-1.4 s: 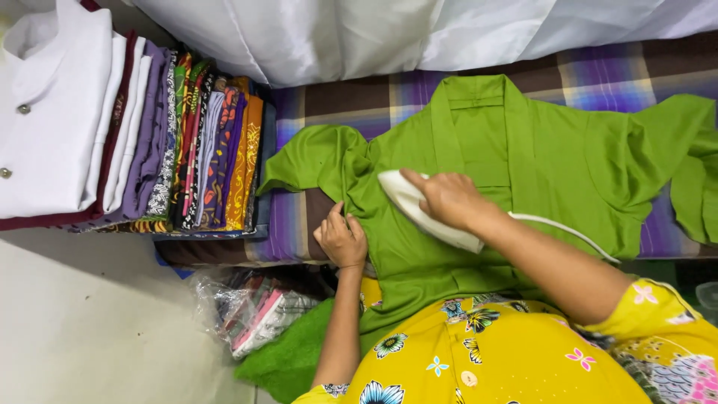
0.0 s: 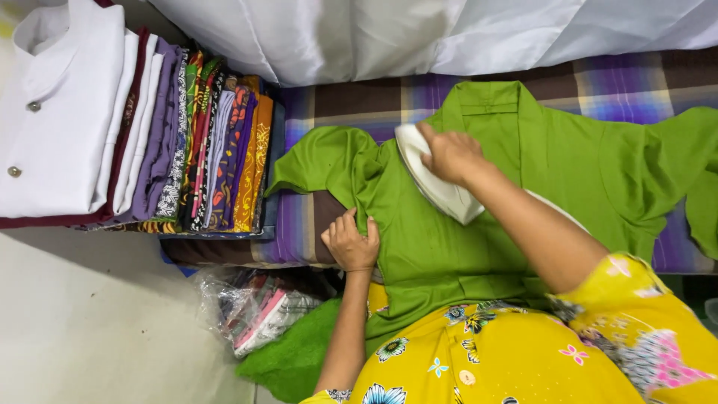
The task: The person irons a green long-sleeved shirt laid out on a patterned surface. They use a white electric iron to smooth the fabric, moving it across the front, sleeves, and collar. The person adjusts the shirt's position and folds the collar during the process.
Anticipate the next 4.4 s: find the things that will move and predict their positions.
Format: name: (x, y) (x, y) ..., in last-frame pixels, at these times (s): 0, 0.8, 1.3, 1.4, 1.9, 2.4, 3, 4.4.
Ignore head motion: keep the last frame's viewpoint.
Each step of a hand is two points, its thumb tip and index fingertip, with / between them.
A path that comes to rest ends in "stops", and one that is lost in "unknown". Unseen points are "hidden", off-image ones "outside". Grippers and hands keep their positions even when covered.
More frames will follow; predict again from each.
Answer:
white electric iron: (438, 177) (466, 195) (463, 202) (466, 234) (442, 229) (468, 211) (468, 250) (519, 246)
right hand: (421, 161)/(419, 136) (451, 173)/(451, 148) (449, 187)/(445, 161) (457, 219)/(445, 191) (434, 222)/(419, 193) (465, 199)/(456, 170) (465, 239)/(451, 210) (514, 233)/(514, 202)

